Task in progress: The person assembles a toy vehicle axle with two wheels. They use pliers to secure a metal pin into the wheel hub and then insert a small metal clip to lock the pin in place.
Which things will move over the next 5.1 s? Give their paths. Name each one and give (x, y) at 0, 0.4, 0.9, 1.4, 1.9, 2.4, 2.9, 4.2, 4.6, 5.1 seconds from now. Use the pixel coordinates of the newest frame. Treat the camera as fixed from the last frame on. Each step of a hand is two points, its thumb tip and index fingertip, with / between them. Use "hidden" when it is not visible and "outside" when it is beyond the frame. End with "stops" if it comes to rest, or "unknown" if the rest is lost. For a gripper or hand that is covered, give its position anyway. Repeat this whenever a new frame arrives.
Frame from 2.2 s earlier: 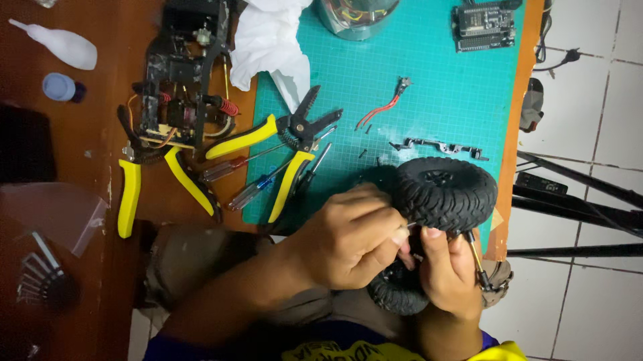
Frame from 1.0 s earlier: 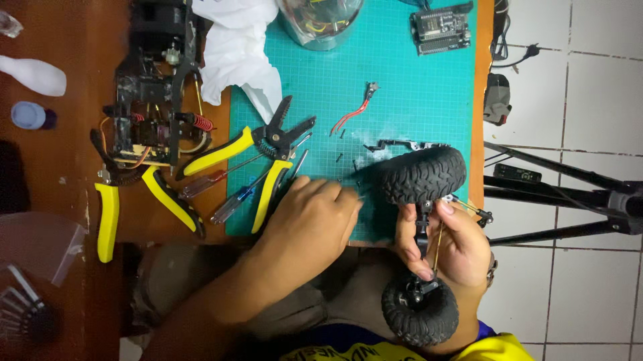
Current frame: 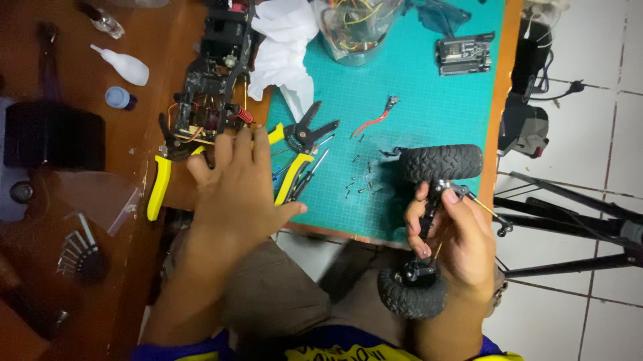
toy axle with two black wheels: (426, 225) (425, 222) (429, 219) (423, 235) (425, 240) (421, 242) (421, 241) (427, 244) stops
yellow-handled wire stripper pliers: (295, 140) (299, 150) (296, 137) (363, 220) (359, 222) (356, 223) (356, 225) (355, 224) (355, 227) (359, 231)
left hand: (304, 211)/(259, 127) (297, 211)/(269, 147) (289, 191)/(264, 120) (348, 255)/(334, 201) (340, 249)/(331, 195) (336, 253)/(322, 213) (338, 258)/(318, 220) (334, 247)/(318, 210) (335, 259)/(318, 220) (338, 263)/(323, 221)
right hand: (455, 192)/(421, 193) (453, 193)/(423, 192) (457, 189)/(429, 184) (451, 209)/(419, 221) (444, 211)/(416, 234) (437, 211)/(413, 241) (435, 211)/(413, 230) (440, 213)/(418, 237) (437, 213)/(413, 246) (436, 213)/(414, 246)

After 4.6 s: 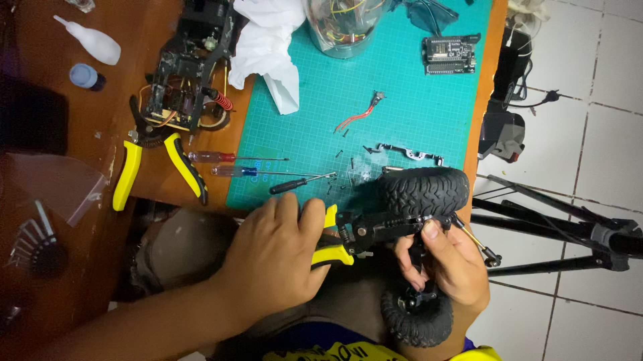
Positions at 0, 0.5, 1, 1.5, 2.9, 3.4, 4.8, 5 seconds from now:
toy axle with two black wheels: (418, 255) (418, 255) (418, 254) (410, 244) (410, 233) (409, 233) (422, 224) (420, 227)
yellow-handled wire stripper pliers: (348, 233) (352, 237) (359, 241) (340, 250) (326, 265) (322, 256) (292, 181) (301, 168)
left hand: (327, 267)/(311, 226) (329, 271)/(316, 226) (341, 280)/(322, 234) (325, 290)/(310, 234) (318, 309)/(345, 235) (330, 293)/(346, 221) (317, 231)/(291, 150) (319, 213)/(291, 151)
right hand: (434, 222)/(407, 254) (433, 222)/(408, 254) (434, 229)/(408, 246) (432, 216)/(404, 216) (421, 247)/(426, 212) (412, 287)/(397, 243) (452, 259)/(482, 212) (455, 256)/(486, 213)

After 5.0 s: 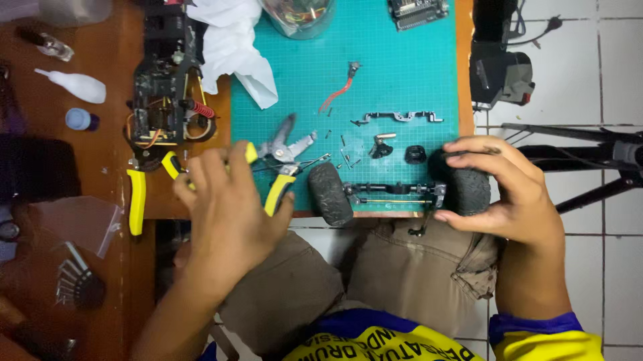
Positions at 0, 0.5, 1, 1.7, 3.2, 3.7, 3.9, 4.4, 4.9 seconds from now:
toy axle with two black wheels: (394, 190) (396, 187) (396, 204) (388, 238) (395, 227) (396, 221) (394, 215) (393, 210) (407, 217)
yellow-handled wire stripper pliers: (272, 160) (277, 151) (264, 147) stops
left hand: (288, 198)/(241, 144) (291, 186)/(258, 129) (334, 238)/(330, 197) (310, 234)/(317, 221) (327, 276)/(320, 244) (335, 268)/(317, 198) (327, 263)/(321, 215) (338, 269)/(323, 196) (319, 265)/(328, 258)
right hand: (435, 212)/(452, 159) (435, 204)/(458, 140) (425, 224)/(473, 175) (455, 240)/(471, 240) (427, 229)/(498, 208) (428, 217)/(482, 203) (426, 206)/(470, 188) (428, 207)/(481, 208) (446, 212)/(510, 230)

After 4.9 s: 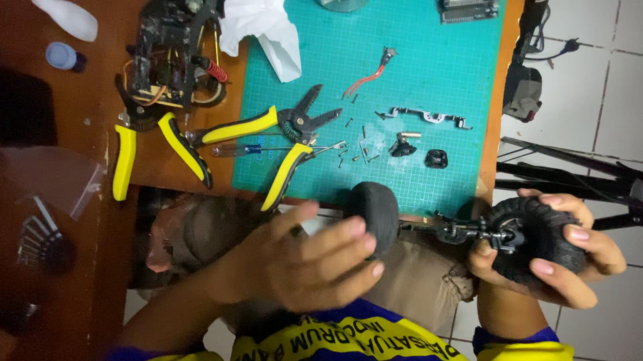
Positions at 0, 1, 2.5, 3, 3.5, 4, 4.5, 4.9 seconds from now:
toy axle with two black wheels: (447, 232) (456, 229) (461, 295) (422, 261) (420, 240) (439, 217) (448, 220) (450, 221)
yellow-handled wire stripper pliers: (291, 128) (291, 128) (291, 128) (291, 128) (291, 128) (291, 128) (295, 123) (390, 231)
left hand: (348, 273)/(364, 269) (350, 258)/(366, 255) (397, 310)/(417, 192) (429, 203)/(441, 161) (426, 169)/(411, 150) (314, 201)/(270, 112) (286, 190)/(250, 107) (352, 278)/(346, 204)
right hand: (480, 229)/(552, 258) (485, 224)/(563, 252) outside/(483, 273) (425, 253)/(419, 216) (421, 223)/(421, 185) (471, 189)/(446, 174) (474, 182)/(498, 129) (481, 187)/(500, 128)

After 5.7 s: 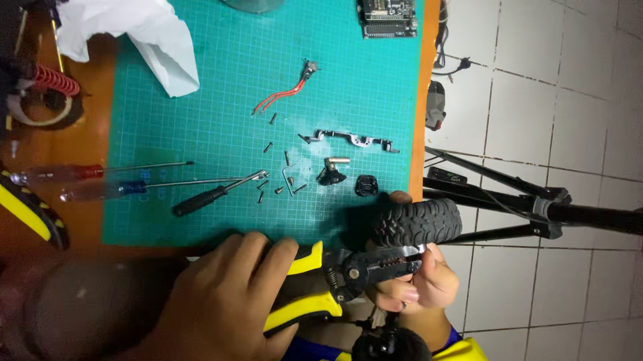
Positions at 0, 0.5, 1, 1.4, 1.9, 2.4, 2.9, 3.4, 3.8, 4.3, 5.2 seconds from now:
toy axle with two black wheels: (397, 289) (401, 287) (395, 287) (400, 296) (397, 292) (394, 287) (394, 288) (392, 290) (394, 292) (393, 294) (383, 289)
yellow-handled wire stripper pliers: (338, 275) (348, 278) (341, 278) (342, 283) (342, 289) (339, 294) (335, 283) (336, 284) (337, 285) (338, 285) (326, 310)
left hand: (292, 325)/(289, 245) (311, 337)/(296, 252) (306, 340)/(294, 264) (307, 342)/(294, 261) (310, 357)/(291, 280) (305, 333)/(295, 274) (304, 346)/(292, 265) (306, 346)/(291, 269) (313, 345)/(295, 261) (311, 346)/(295, 262) outside/(283, 304)
right hand: (433, 256)/(400, 196) (440, 250)/(442, 200) (435, 254)/(424, 199) (432, 262)/(424, 201) (427, 271)/(434, 208) (424, 267)/(436, 211) (429, 253)/(394, 229) (429, 255)/(403, 205) (434, 259)/(410, 208) (430, 264)/(412, 202) (390, 271)/(422, 223)

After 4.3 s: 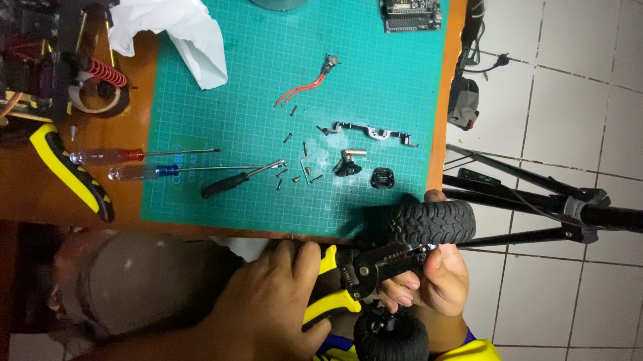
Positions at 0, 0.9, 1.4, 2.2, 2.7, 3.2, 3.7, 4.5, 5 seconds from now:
toy axle with two black wheels: (406, 284) (396, 279) (389, 277) (391, 280) (385, 298) (377, 310) (349, 279) (361, 255) (359, 260)
yellow-handled wire stripper pliers: (352, 273) (340, 297) (303, 304) (215, 146) stops
left hand: (324, 328)/(311, 249) (301, 351)/(299, 289) (260, 352)/(262, 262) (284, 208)/(256, 183) (366, 265)/(375, 252) (345, 255)/(357, 246) (326, 230)/(329, 216) (341, 206)/(349, 193) (341, 222)/(345, 202)
right hand: (444, 255)/(429, 196) (403, 262)/(439, 217) (412, 257)/(416, 209) (406, 235)/(382, 204) (386, 244)/(376, 188) (381, 251)/(376, 190) (353, 224)/(359, 168) (364, 197)/(352, 143) (360, 202)/(364, 138)

